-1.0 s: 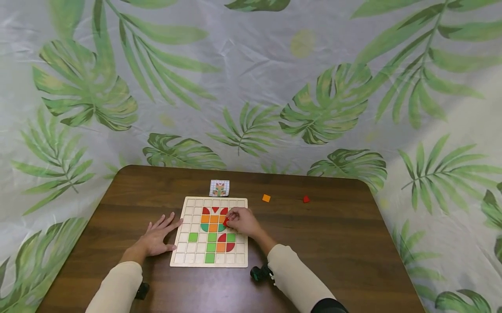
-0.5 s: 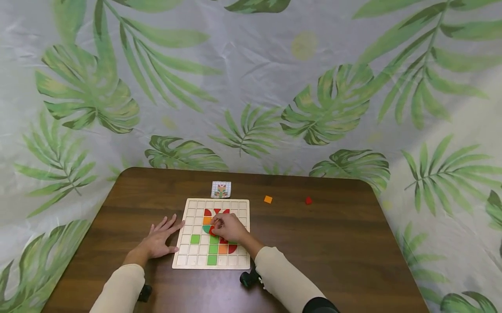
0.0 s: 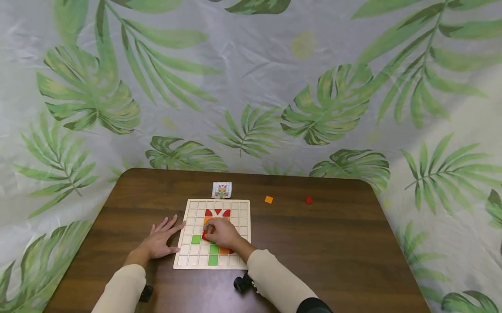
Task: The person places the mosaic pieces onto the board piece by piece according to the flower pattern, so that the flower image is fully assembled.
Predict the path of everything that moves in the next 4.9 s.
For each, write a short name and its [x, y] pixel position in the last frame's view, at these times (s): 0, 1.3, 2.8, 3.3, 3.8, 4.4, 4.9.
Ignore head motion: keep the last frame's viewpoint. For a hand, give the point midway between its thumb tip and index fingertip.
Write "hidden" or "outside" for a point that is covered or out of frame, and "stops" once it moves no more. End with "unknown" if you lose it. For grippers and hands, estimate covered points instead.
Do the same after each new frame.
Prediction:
right hand: [209, 232] [207, 237] [215, 234] [254, 211] [293, 201] [311, 199] [311, 197]

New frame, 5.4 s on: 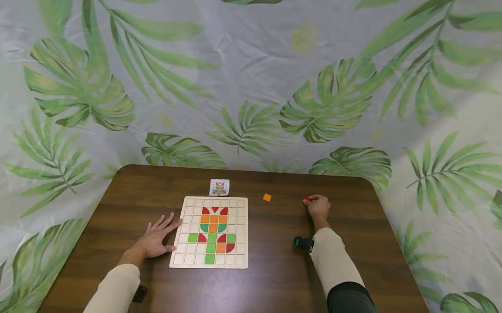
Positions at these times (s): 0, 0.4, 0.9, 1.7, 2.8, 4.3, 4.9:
red quarter-circle tile: [306, 201] [307, 201] [297, 209] [251, 218] [202, 235] [190, 252] [191, 248]
right hand: [309, 199] [309, 202] [297, 209] [252, 219] [204, 236] [194, 249] [195, 244]

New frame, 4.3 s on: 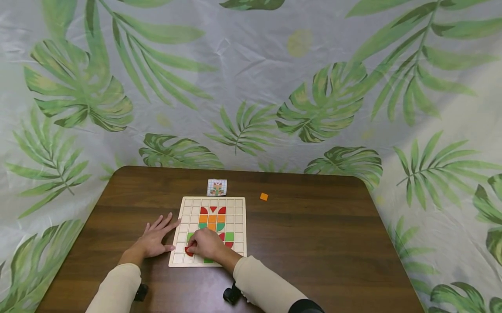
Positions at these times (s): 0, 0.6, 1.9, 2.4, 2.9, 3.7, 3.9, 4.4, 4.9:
orange square tile: [264, 197] [264, 197] [264, 197] [264, 197] [264, 197] [264, 196] [264, 197] [263, 199] [254, 208]
right hand: [193, 248] [194, 243] [195, 245] [195, 244] [228, 215] [265, 196] [266, 197] [265, 200] [257, 207]

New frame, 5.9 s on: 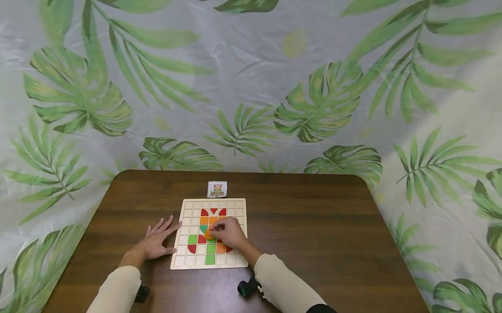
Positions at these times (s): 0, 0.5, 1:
orange square tile: [209, 235] [202, 243] hidden
right hand: [214, 232] [207, 241] unknown

